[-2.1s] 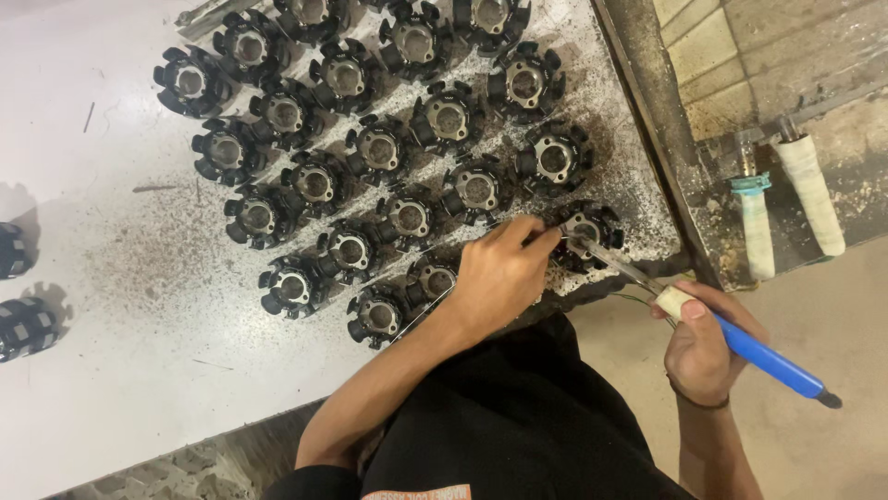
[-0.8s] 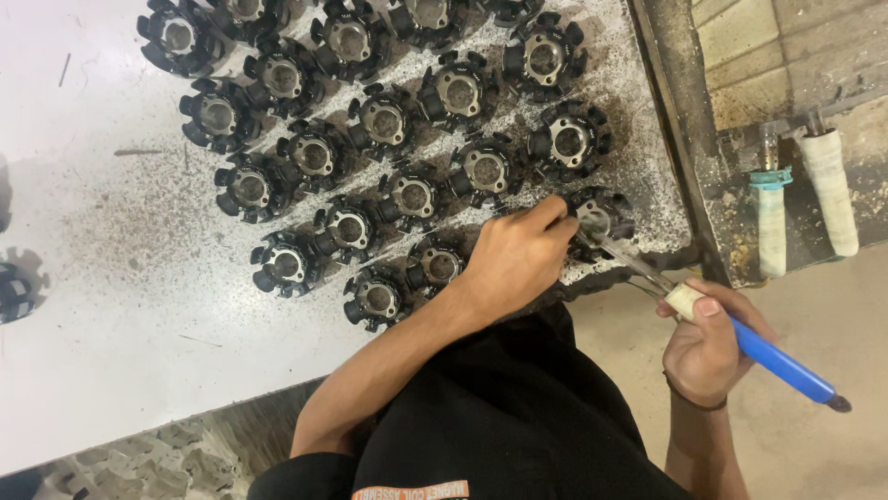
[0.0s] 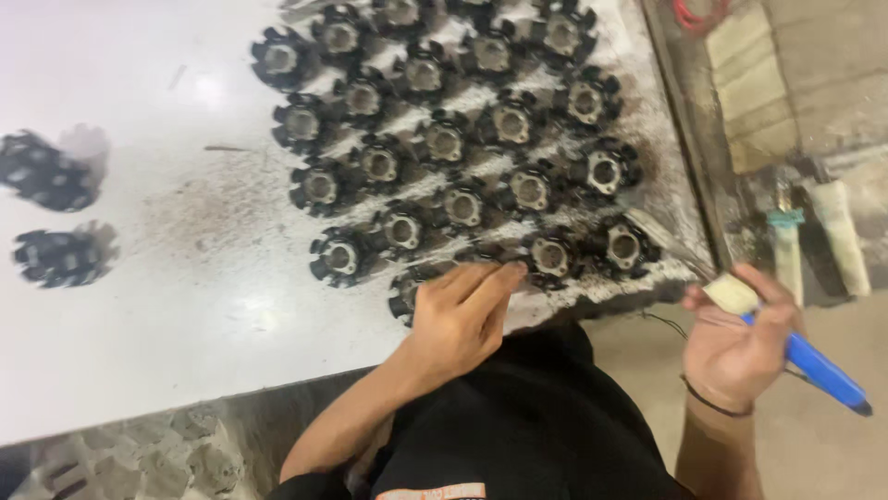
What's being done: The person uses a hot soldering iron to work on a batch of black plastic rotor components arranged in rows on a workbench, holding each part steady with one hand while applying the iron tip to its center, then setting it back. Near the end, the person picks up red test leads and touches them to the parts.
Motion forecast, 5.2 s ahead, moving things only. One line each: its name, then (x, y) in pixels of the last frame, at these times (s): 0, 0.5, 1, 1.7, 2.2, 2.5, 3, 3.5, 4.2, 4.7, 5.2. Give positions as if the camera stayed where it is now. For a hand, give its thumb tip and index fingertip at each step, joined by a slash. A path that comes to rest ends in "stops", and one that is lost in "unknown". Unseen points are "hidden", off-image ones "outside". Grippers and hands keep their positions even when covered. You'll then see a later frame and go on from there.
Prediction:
blue-handled soldering iron: (749, 308) (533, 236) (569, 222) (629, 198) (617, 196) (607, 192) (585, 187) (599, 169) (573, 189) (579, 181) (571, 186)
thin solder wire: hidden (498, 271) (514, 272) (525, 295) (526, 292) (516, 298) (507, 300) (530, 280) (499, 305) (511, 293) (502, 299)
black rotor with metal center: (50, 258) (50, 258) (45, 253) (242, 281) (346, 317) stops
black rotor with metal center: (78, 260) (78, 260) (78, 260) (78, 260) (78, 260) (223, 191) (238, 86) (218, 83) stops
black rotor with metal center: (22, 157) (22, 157) (22, 157) (22, 157) (22, 157) (22, 157) (22, 157) (122, 152) (253, 145) (247, 140) (247, 140)
black rotor with metal center: (46, 174) (46, 174) (46, 174) (46, 174) (46, 174) (46, 174) (46, 174) (46, 174) (46, 174) (99, 176) (261, 202)
left hand: (505, 284)/(517, 264) (469, 298)/(461, 269) (164, 217)/(104, 231) (301, 299)/(284, 278) (300, 261)/(259, 241) (267, 206)/(238, 187) (306, 89)/(266, 84) unknown
right hand: (789, 329)/(752, 296) (514, 271)/(538, 238) (579, 179)/(578, 190) (583, 234)/(628, 197) (581, 238)/(619, 203) (572, 231)/(606, 200) (559, 224)/(589, 194) (574, 211)/(607, 187) (554, 232)/(581, 204) stops

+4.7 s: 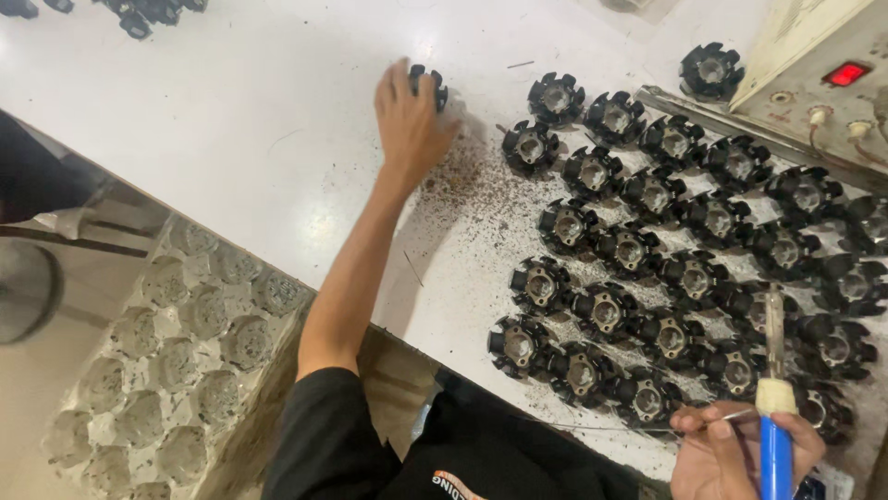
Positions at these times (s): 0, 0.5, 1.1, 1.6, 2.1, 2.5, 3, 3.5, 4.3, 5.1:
blue-handled soldering iron: (776, 403) (769, 402) (763, 410) (758, 416) (741, 401) (680, 389) (631, 463) (635, 458) (642, 459) (661, 466)
thin solder wire: (624, 429) (614, 428) (609, 429) (603, 432) (584, 420) (486, 360) (442, 360) (450, 368) (452, 375) (438, 361)
black rotor with metal center: (420, 87) (504, 200) (511, 198) (512, 202) (511, 208) stops
black rotor with metal center: (375, 75) (375, 75) (468, 264) (482, 275) stops
left hand: (463, 114)/(443, 87) (501, 214)/(493, 187) (465, 295)/(460, 269) (521, 223)/(505, 197) (562, 232)/(553, 210) (521, 359)/(530, 354) (489, 373)/(502, 355) (496, 379)/(505, 365) (493, 381)/(506, 363) (482, 368)/(490, 351)
right hand: (720, 418)/(767, 422) (716, 419)/(764, 420) (708, 424)/(759, 418) (701, 427)/(752, 423) (675, 409)/(734, 404) (680, 436)/(681, 378) (631, 467)/(622, 434) (639, 462)/(621, 436) (651, 470)/(633, 438) (656, 475)/(650, 448)

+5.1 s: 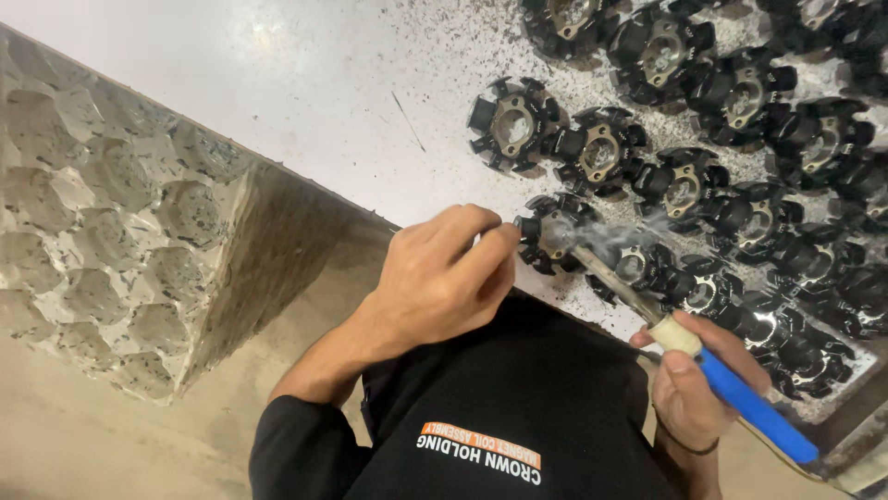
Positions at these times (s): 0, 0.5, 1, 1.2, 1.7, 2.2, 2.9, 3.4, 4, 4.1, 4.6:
blue-handled soldering iron: (688, 346) (664, 372) (655, 378) (706, 371) (645, 237) (645, 234) (646, 230) (640, 231) (751, 115) (712, 100) (689, 115)
thin solder wire: (444, 247) (459, 257) (451, 248) (431, 229) (373, 176) (373, 179) (399, 174) (396, 169) (361, 84) (352, 61) (377, 84)
left hand: (503, 254)/(517, 237) (506, 261)/(526, 249) (515, 269)/(538, 250) (495, 264)/(505, 253) (459, 142)/(480, 122) (481, 142)/(491, 134) (475, 155)/(494, 133) (479, 154)/(492, 131) (444, 27)/outside outside (520, 5)/outside
right hand: (682, 355)/(677, 325) (660, 367)/(659, 336) (650, 368)/(668, 349) (709, 363)/(712, 333) (655, 247)/(649, 210) (650, 245)/(642, 209) (648, 245)/(642, 209) (645, 243)/(636, 206) (759, 131)/(751, 90) (720, 105)/(711, 64) (689, 120)/(685, 81)

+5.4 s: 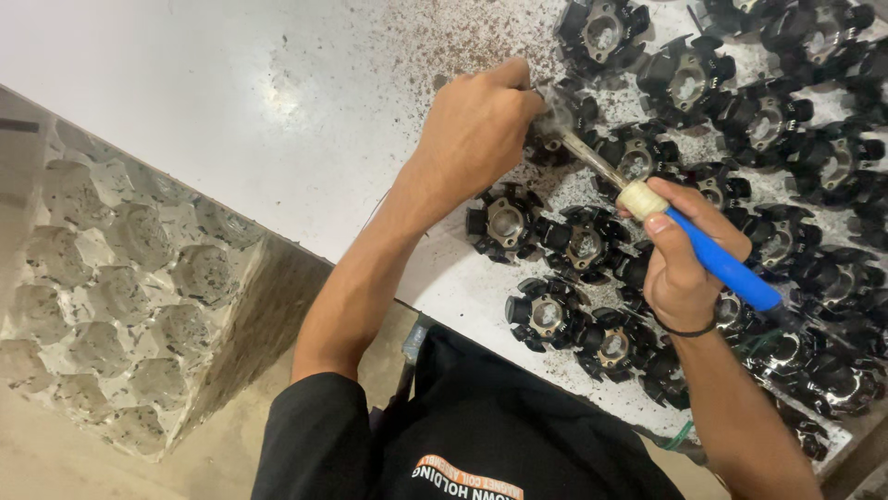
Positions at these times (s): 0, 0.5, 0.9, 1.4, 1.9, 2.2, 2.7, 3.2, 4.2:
blue-handled soldering iron: (660, 214) (650, 220) (717, 119) (695, 129) (695, 135) (697, 132) (705, 129) (708, 129) (755, 39)
thin solder wire: (386, 197) (379, 200) (401, 252) (407, 206) (418, 209) (417, 207) (423, 200) (425, 202) hidden
left hand: (517, 116)/(533, 114) (523, 115)/(530, 109) outside (543, 22)/(568, 19) (557, 19)/(568, 24) stops
right hand: (660, 219)/(657, 190) (658, 226)/(656, 189) (712, 119)/(713, 85) (690, 133)/(692, 96) (692, 134)/(692, 100) (693, 133)/(692, 100) (701, 132)/(699, 97) (703, 132)/(703, 96) (757, 34)/(759, 0)

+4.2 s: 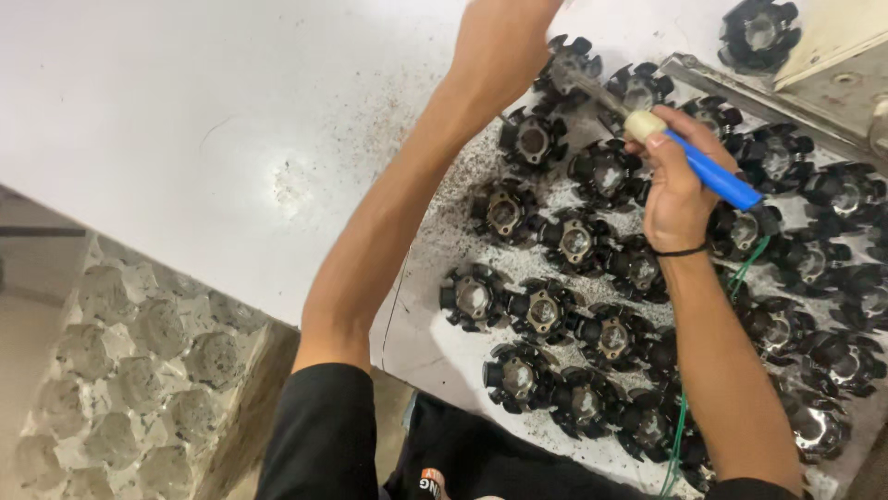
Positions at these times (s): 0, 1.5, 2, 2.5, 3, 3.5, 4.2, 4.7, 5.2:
blue-handled soldering iron: (660, 139) (663, 145) (658, 146) (667, 142) (681, 140) (680, 130) (686, 122) (700, 114) (657, 198)
thin solder wire: hidden (436, 239) (435, 240) (429, 243) (420, 255) (423, 285) (425, 289) hidden hidden
right hand: (660, 136)/(657, 111) (661, 146)/(662, 118) (652, 148)/(655, 120) (664, 144)/(668, 114) (680, 129)/(675, 114) (679, 117)/(675, 111) (686, 100)/(678, 106) (701, 97)/(691, 95) (657, 188)/(651, 174)

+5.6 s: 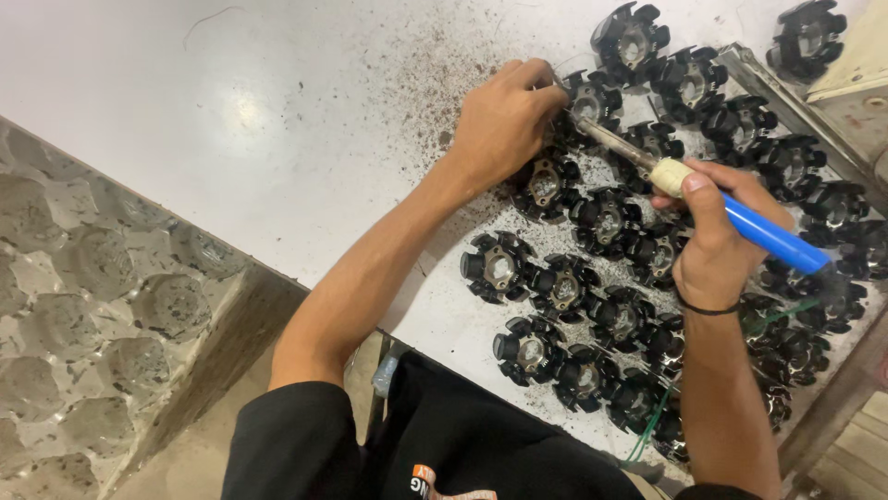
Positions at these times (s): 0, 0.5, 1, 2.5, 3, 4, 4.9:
blue-handled soldering iron: (692, 189) (701, 174) (727, 209) (675, 261) (647, 273) (659, 260) (652, 257)
left hand: (548, 106)/(563, 99) (549, 115)/(563, 105) (512, 126)/(534, 119) (512, 154)/(530, 140) (505, 181)/(521, 172) (521, 181)/(528, 174) (516, 166)/(521, 150)
right hand: (700, 174)/(692, 166) (713, 152)/(702, 155) (728, 198)/(720, 188) (686, 251)/(694, 233) (648, 268)/(658, 252) (671, 244)/(666, 247) (633, 241)/(642, 222)

